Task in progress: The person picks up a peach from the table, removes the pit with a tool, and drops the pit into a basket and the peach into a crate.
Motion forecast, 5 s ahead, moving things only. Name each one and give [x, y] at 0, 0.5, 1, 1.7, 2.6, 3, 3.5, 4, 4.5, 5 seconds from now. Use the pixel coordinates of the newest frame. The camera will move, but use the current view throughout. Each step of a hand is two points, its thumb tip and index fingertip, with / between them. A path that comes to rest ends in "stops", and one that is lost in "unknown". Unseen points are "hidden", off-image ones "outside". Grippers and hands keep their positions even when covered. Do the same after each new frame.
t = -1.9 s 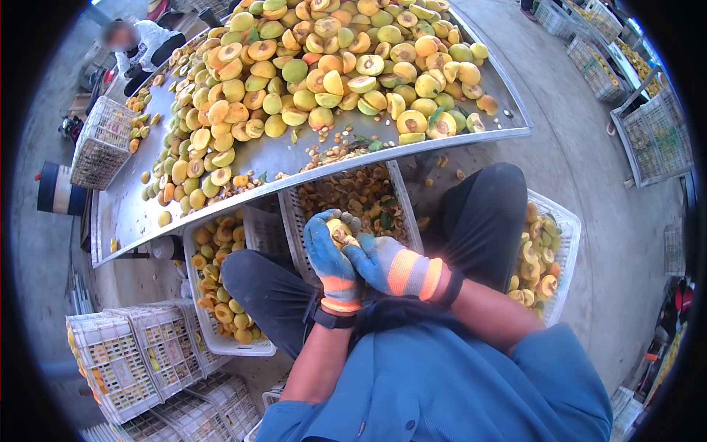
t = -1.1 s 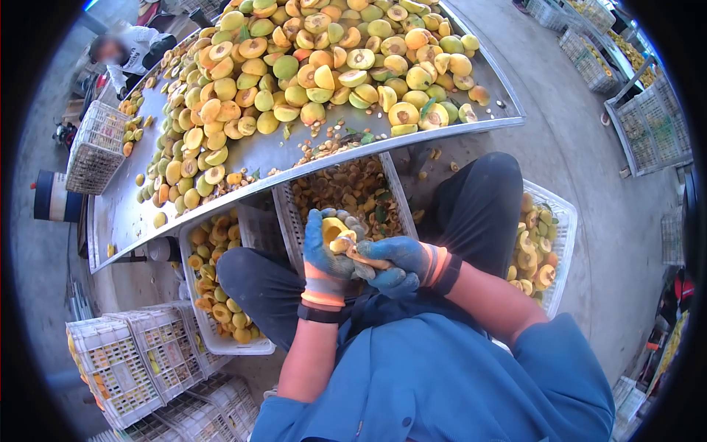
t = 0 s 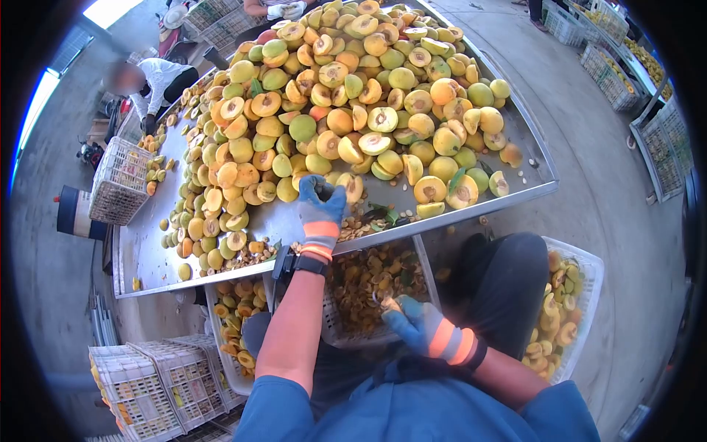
pitting tool with wooden handle: [389, 304] [391, 291] [366, 294] [355, 342] [363, 342] [364, 351] [371, 357] [374, 357] [370, 359] [366, 333]
yellow peach half: [349, 187] [354, 201] [331, 298] [340, 340] [354, 342] [356, 340] [367, 336] [369, 335] [350, 335] hidden
left hand: [347, 189]/[326, 181] [362, 206]/[337, 189] [353, 291]/[332, 281] [356, 329]/[336, 320] [359, 332]/[355, 329] [346, 330]/[358, 323] [351, 325]/[367, 319] [348, 322]/[371, 317] [320, 320]/[346, 313] [240, 299]/[226, 291]
right hand: [389, 315]/[390, 313] [390, 306]/[389, 309] [370, 315]/[367, 310] [362, 364]/[357, 352] [369, 366]/[361, 354] [359, 353]/[370, 369] [370, 352]/[382, 368] [372, 350]/[382, 368] [374, 351]/[380, 374] [365, 341]/[374, 339]

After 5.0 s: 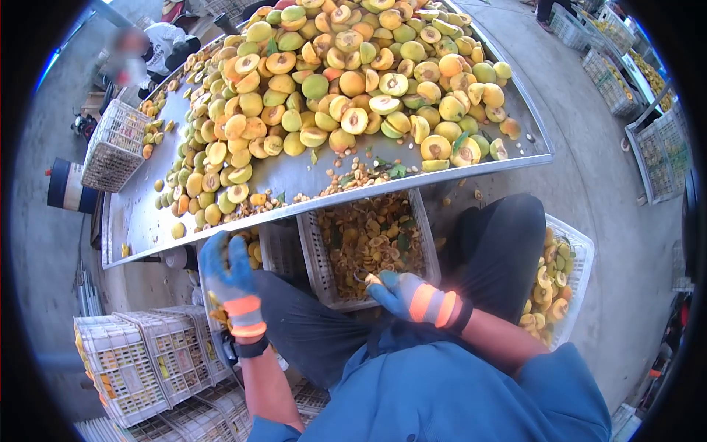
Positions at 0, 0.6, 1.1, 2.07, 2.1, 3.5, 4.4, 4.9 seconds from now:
pitting tool with wooden handle: [372, 281] [400, 248] [404, 251] [411, 211] [409, 214] [369, 291] [383, 300] [373, 290]
yellow-orange peach half: [342, 140] [358, 117] [363, 125] [381, 237] [381, 242] [353, 281] [374, 275] hidden
left hand: [243, 241]/[229, 232] [367, 129]/[355, 115] [361, 127]/[348, 122] [393, 252]/[368, 221] [391, 260]/[362, 226] [332, 272]/[355, 265] [358, 254]/[374, 262] [208, 288]/[191, 286]
right hand: [373, 287]/[379, 289] [403, 267]/[397, 258] [403, 265]/[400, 263] [395, 226]/[390, 223] [394, 233]/[389, 228] [371, 296]/[365, 312] [383, 291]/[389, 316] [378, 300]/[388, 290]

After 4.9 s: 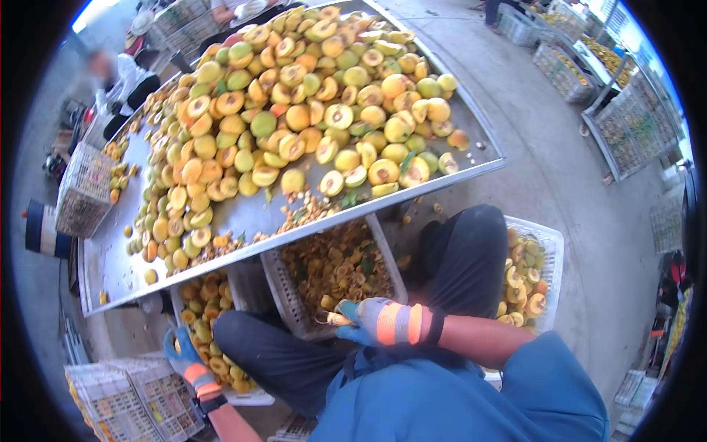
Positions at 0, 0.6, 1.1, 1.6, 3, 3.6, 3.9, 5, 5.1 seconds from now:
pitting tool with wooden handle: [336, 319] [429, 75] [366, 67] [314, 115] [333, 234] [327, 310] [326, 310] [333, 314] [333, 315]
yellow-green peach half: hidden hidden hidden hidden [307, 274] [297, 310] [304, 315] [322, 306] [322, 305]
red-orange peach half: [394, 86] [394, 86] [365, 90] [325, 140] stops
left hand: [185, 331]/[169, 330] [237, 149]/[212, 138] [288, 82]/[267, 68] [284, 139]/[277, 121] [317, 283]/[299, 259] [272, 311]/[288, 289] [288, 317]/[291, 292] [311, 300]/[318, 292] [312, 299]/[319, 292]
right hand: [341, 328]/[351, 317] [417, 79]/[422, 75] [364, 74]/[366, 69] [319, 118]/[310, 111] [315, 257]/[313, 235] [336, 321]/[336, 318] [333, 323]/[332, 319] [341, 330]/[337, 327] [343, 330]/[338, 329]

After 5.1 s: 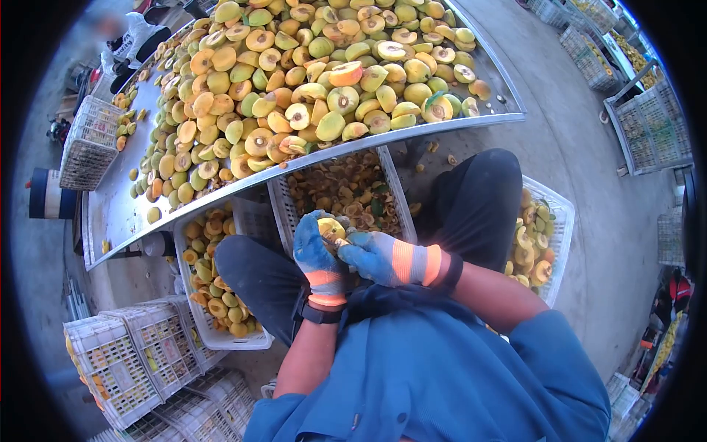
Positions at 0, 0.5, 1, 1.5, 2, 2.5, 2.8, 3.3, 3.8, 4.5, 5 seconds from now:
pitting tool with wooden handle: [341, 243] [341, 247] [349, 250] [359, 257] [362, 254] [353, 254] [349, 235] [357, 229] [355, 189] [326, 215] [335, 223]
yellow-green peach half: [330, 230] [333, 230] [346, 233] [351, 234] [353, 230] [343, 228] [243, 248] hidden hidden hidden hidden
yellow peach half: hidden hidden hidden hidden hidden hidden hidden [275, 120] [277, 140] [312, 210] [320, 215]
left hand: [321, 221]/[329, 216] [314, 222]/[328, 217] [324, 223]/[343, 222] [330, 222]/[350, 222] [328, 215]/[351, 220] [318, 213]/[340, 214] [252, 247]/[232, 237] [286, 131]/[269, 114] [287, 135]/[277, 126] [295, 202]/[307, 192] [298, 203]/[324, 200]
right hand: [350, 259]/[345, 258] [345, 248]/[349, 268] [351, 249]/[360, 270] [358, 248]/[371, 267] [358, 248]/[365, 267] [350, 246]/[353, 269] [346, 243]/[359, 245] [355, 241]/[361, 238] [361, 206]/[355, 205] [333, 238]/[331, 229] [349, 251]/[334, 234]

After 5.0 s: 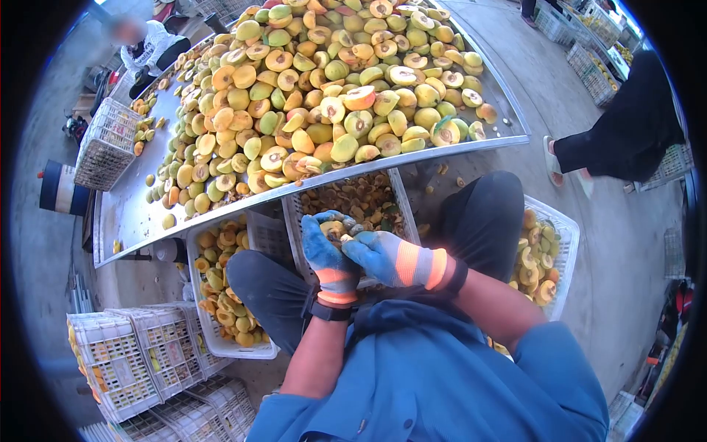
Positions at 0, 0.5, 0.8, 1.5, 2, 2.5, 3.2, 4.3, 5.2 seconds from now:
pitting tool with wooden handle: [346, 239] [350, 235] [352, 238] [353, 245] [361, 263] [363, 271] [359, 251] [340, 234] [346, 240]
yellow peach half: [333, 231] [340, 226] [342, 230] [349, 233] [352, 245] [351, 248] hidden hidden hidden
yellow peach half: hidden hidden hidden hidden hidden hidden [309, 163] [326, 228] [335, 230]
left hand: [312, 219]/[337, 217] [324, 219]/[342, 217] [335, 220]/[346, 219] [329, 224]/[347, 222] [326, 221]/[359, 237] [327, 219]/[349, 234] [308, 171]/[302, 150] [321, 225]/[324, 211] [320, 221]/[336, 216]
right hand: [358, 266]/[345, 249] [360, 261]/[350, 248] [363, 260]/[351, 248] [363, 268]/[354, 259] [359, 249]/[367, 277] [361, 262]/[370, 289] [359, 259]/[368, 260] [350, 260]/[338, 239] [355, 257]/[347, 255]

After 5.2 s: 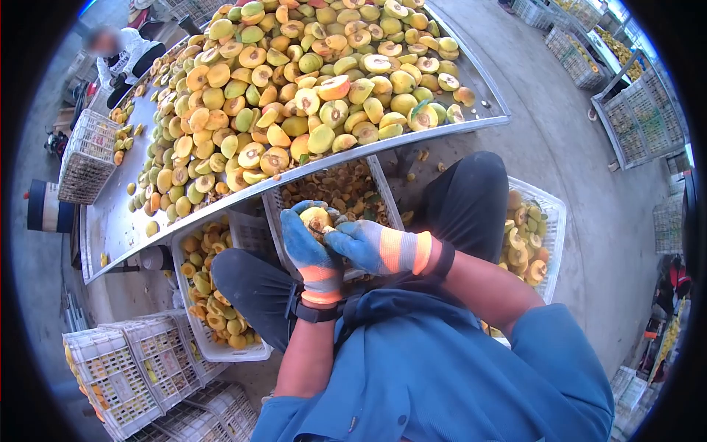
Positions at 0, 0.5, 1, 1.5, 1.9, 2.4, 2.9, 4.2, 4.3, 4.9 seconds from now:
pitting tool with wooden handle: [327, 230] [333, 247] [321, 253] [350, 250] [354, 225] [330, 204] [324, 226] [331, 245] [331, 246] [344, 254]
yellow peach half: [315, 220] [326, 231] [252, 238] hidden hidden hidden hidden hidden hidden hidden
green-skinned peach half: [320, 139] [320, 139] [320, 139] [320, 139] [311, 151] [308, 225] [305, 226] [320, 235] [323, 235] [329, 231]
left hand: [298, 213]/[315, 206] [294, 214]/[328, 215] [261, 229]/[248, 224] [313, 157]/[291, 141] [317, 165]/[303, 153] [314, 234]/[300, 204] [283, 228]/[287, 208] [290, 225]/[314, 218] [292, 225]/[317, 218] [303, 215]/[329, 218]
right hand: [337, 247]/[329, 246] [331, 241]/[346, 267] [330, 255]/[339, 271] [351, 255]/[366, 256] [354, 235]/[362, 228] [325, 225]/[318, 216] [328, 241]/[334, 242] [337, 263]/[331, 261] [335, 263]/[333, 265] [340, 245]/[351, 268]

